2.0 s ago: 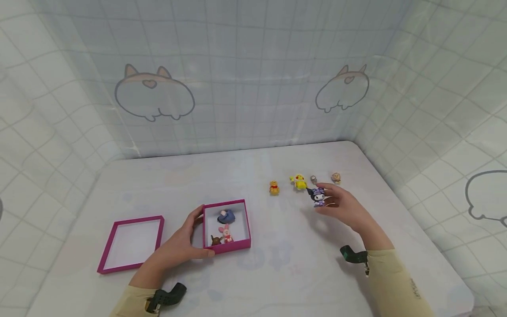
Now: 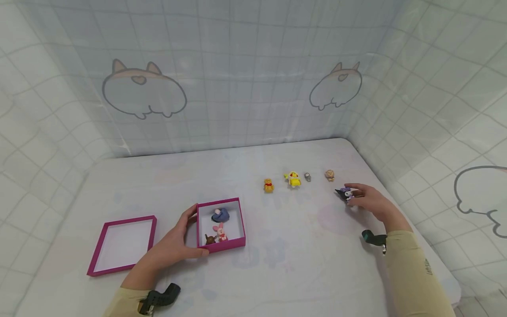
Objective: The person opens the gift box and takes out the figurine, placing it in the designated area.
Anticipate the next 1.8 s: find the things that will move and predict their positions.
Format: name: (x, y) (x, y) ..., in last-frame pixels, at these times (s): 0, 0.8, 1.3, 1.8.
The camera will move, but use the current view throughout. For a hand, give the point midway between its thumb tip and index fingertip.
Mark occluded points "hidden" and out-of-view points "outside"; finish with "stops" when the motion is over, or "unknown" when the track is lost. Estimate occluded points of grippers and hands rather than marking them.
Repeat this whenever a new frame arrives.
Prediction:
right hand: (341, 195) (352, 183) (318, 174) (278, 173)

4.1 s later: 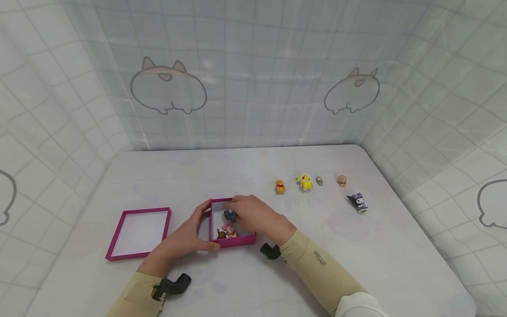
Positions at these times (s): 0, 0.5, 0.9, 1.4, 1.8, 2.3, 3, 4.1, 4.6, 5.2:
blue Eeyore figurine: (230, 215) (232, 218) (232, 218) (229, 219) (226, 220) (226, 218) (228, 209) (252, 199) (275, 198) (299, 202)
right hand: (222, 215) (222, 218) (226, 220) (218, 222) (215, 224) (215, 222) (217, 213) (241, 202) (264, 200) (289, 204)

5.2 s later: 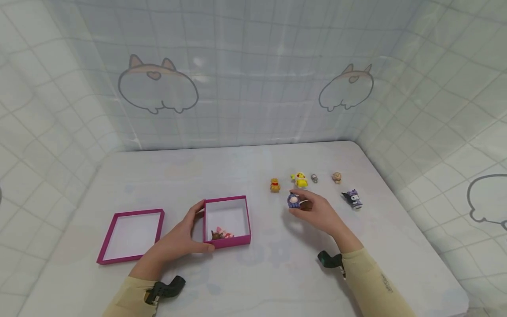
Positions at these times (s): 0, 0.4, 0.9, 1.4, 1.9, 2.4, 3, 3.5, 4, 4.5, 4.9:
blue Eeyore figurine: (294, 201) (304, 201) (316, 199) (324, 198) (328, 200) (328, 201) (330, 201) (331, 201) hidden hidden hidden
right hand: (284, 203) (295, 203) (307, 200) (315, 199) (318, 200) (320, 201) (328, 200) (332, 198) (311, 188) (287, 184) (269, 187)

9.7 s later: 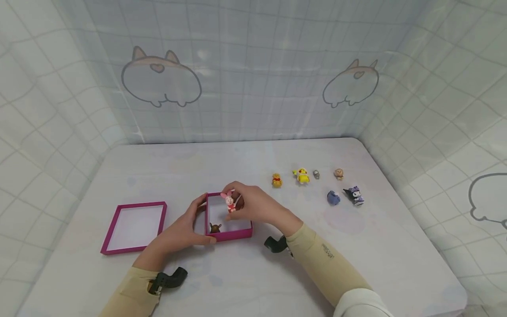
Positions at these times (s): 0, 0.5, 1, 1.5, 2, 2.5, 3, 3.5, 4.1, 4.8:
pink Piglet figurine: (230, 203) (236, 197) (251, 197) (271, 197) (297, 195) (308, 193) (310, 197) (309, 198) (310, 199) (310, 202)
right hand: (217, 208) (225, 199) (240, 199) (262, 199) (288, 194) (300, 192) (301, 196) (302, 199) (303, 196) (299, 185)

